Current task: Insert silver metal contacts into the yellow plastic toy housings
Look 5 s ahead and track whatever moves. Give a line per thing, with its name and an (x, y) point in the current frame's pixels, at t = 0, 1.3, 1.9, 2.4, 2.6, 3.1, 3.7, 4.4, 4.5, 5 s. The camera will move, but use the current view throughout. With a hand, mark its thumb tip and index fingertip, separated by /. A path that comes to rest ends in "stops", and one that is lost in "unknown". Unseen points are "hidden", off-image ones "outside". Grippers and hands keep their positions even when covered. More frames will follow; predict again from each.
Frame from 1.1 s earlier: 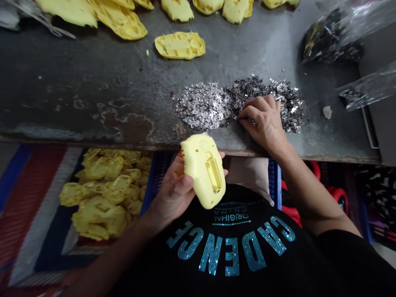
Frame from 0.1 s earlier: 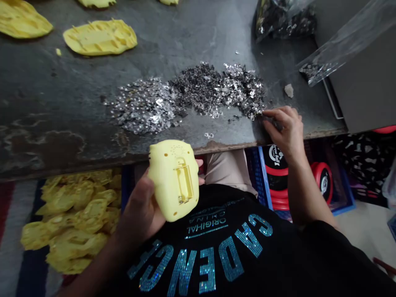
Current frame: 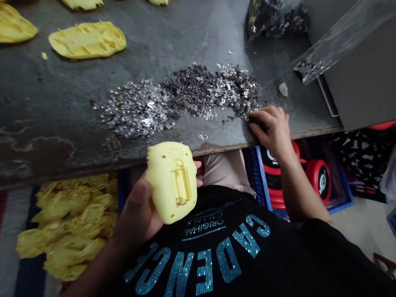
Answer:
yellow plastic toy housing: (173, 181) (182, 181) (180, 181) (179, 179) (179, 178) (169, 182) (141, 199) (152, 194) (150, 194) (158, 192)
left hand: (145, 178)/(181, 155) (132, 175)/(190, 159) (130, 177)/(188, 157) (129, 169)/(194, 159) (131, 168)/(192, 156) (129, 173)/(183, 155) (91, 198)/(155, 171) (106, 191)/(162, 165) (104, 191)/(160, 164) (121, 185)/(167, 163)
right hand: (251, 124)/(247, 117) (238, 129)/(231, 128) (238, 128)/(237, 130) (235, 127)/(235, 130) (237, 126)/(234, 125) (245, 114)/(239, 112) (182, 130)/(177, 128) (190, 128)/(183, 120) (201, 125)/(199, 123) (202, 101)/(185, 104)

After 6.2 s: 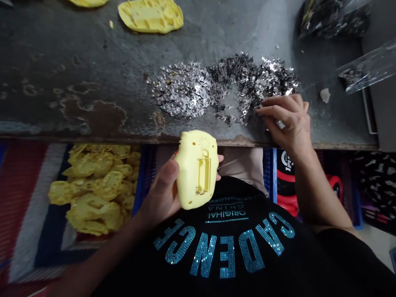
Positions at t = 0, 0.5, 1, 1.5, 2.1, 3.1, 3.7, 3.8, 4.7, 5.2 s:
yellow plastic toy housing: (197, 169) (197, 170) (201, 165) (204, 165) (216, 175) (231, 184) (231, 184) (231, 183) (230, 183) (235, 180)
small silver metal contact: hidden hidden (253, 133) (249, 131) (241, 163) (245, 180) (242, 180) (241, 182) (242, 178) (246, 177)
left hand: (175, 155)/(210, 146) (170, 161)/(205, 143) (167, 159)/(205, 139) (176, 158)/(209, 139) (206, 154)/(240, 155) (228, 156)/(252, 156) (228, 159)/(251, 156) (226, 159)/(251, 154) (225, 165)/(243, 159) (230, 168)/(238, 152)
right hand: (262, 115)/(253, 115) (243, 131)/(240, 132) (262, 134)/(259, 133) (253, 132)/(248, 129) (246, 164)/(244, 167) (247, 184)/(249, 182) (246, 178)/(245, 180) (244, 184)/(245, 180) (249, 175)/(247, 173) (245, 173)/(250, 178)

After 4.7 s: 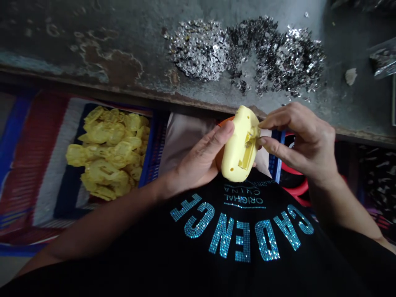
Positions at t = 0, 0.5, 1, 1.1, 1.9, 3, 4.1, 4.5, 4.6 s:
yellow plastic toy housing: (240, 144) (245, 143) (247, 149) (248, 150) (245, 147) (247, 157) (257, 170) (258, 167) (257, 166)
small silver metal contact: (254, 138) (257, 139) (260, 139) (260, 141) (255, 140) (262, 145) (272, 163) (273, 160) (271, 159)
left hand: (238, 119)/(255, 126) (243, 123)/(251, 118) (254, 124)/(261, 137) (255, 128)/(260, 134) (244, 121)/(259, 130) (237, 133)/(262, 135) (265, 158)/(271, 143) (262, 152)/(265, 136) (262, 151)/(263, 136)
right hand: (260, 138)/(259, 135) (255, 139)/(259, 145) (263, 144)/(269, 146) (262, 143)/(268, 145) (269, 131)/(268, 136) (271, 153)/(265, 145) (279, 162)/(281, 168) (281, 156)/(277, 165) (280, 155)/(275, 164)

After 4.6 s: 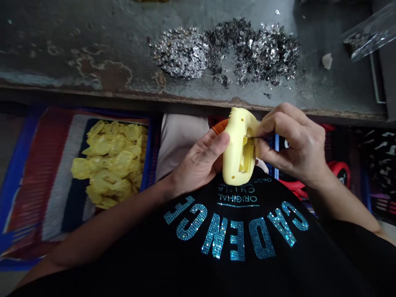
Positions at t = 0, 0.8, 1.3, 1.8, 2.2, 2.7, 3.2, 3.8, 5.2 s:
yellow plastic toy housing: (239, 147) (236, 142) (245, 134) (230, 126) (172, 105) (163, 114) (170, 118) (185, 120) (215, 140)
small silver metal contact: hidden hidden hidden hidden hidden hidden (227, 99) (219, 94) (224, 117)
left hand: (234, 126)/(245, 121) (231, 126)/(241, 117) (234, 159)/(235, 128) (223, 136)/(227, 110) (151, 95)/(175, 88) (138, 107)/(174, 101) (145, 105)/(185, 104) (160, 101)/(202, 108) (203, 113)/(235, 124)
right hand: (260, 135)/(254, 142) (242, 140)/(239, 115) (248, 136)/(257, 103) (236, 127)/(237, 90) (229, 72)/(225, 74) (231, 92)/(225, 90) (228, 96)/(227, 99) (222, 94)/(221, 99) (221, 124)/(234, 117)

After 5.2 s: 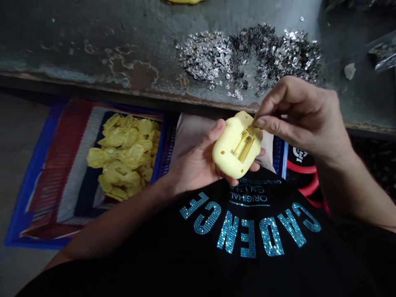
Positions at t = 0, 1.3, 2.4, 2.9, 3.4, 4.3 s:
yellow plastic toy housing: (238, 145) (263, 126) (247, 103) hidden hidden hidden
yellow plastic toy housing: outside outside outside outside outside (251, 143)
left hand: (233, 120)/(256, 131) (269, 161)/(254, 125) (254, 140)/(242, 109) unknown
right hand: (249, 132)/(261, 126) (261, 133)/(267, 129) (249, 108)/(252, 113) (193, 21)/(187, 20) (191, 6)/outside (261, 146)/(256, 125)

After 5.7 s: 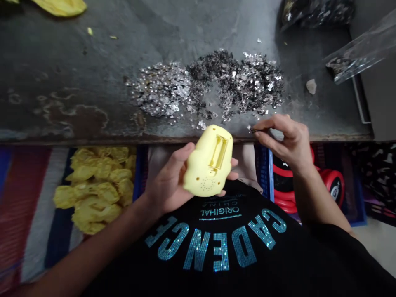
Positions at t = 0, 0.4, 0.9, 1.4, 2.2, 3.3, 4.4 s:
yellow plastic toy housing: (209, 161) (205, 180) (203, 188) (207, 189) (206, 195) (229, 204) (221, 188)
small silver metal contact: (251, 129) (224, 146) (224, 154) (225, 155) (227, 163) hidden hidden
left hand: (193, 140)/(227, 147) (191, 161)/(229, 160) (196, 171)/(230, 164) (198, 169)/(233, 167) (199, 178)/(232, 167) (226, 224)/(228, 174) (234, 217)/(233, 169)
right hand: (252, 133)/(252, 134) (230, 155)/(226, 153) (231, 163)/(225, 161) (237, 161)/(224, 157) (226, 174)/(223, 153) (238, 180)/(235, 170) (237, 176)/(239, 160)

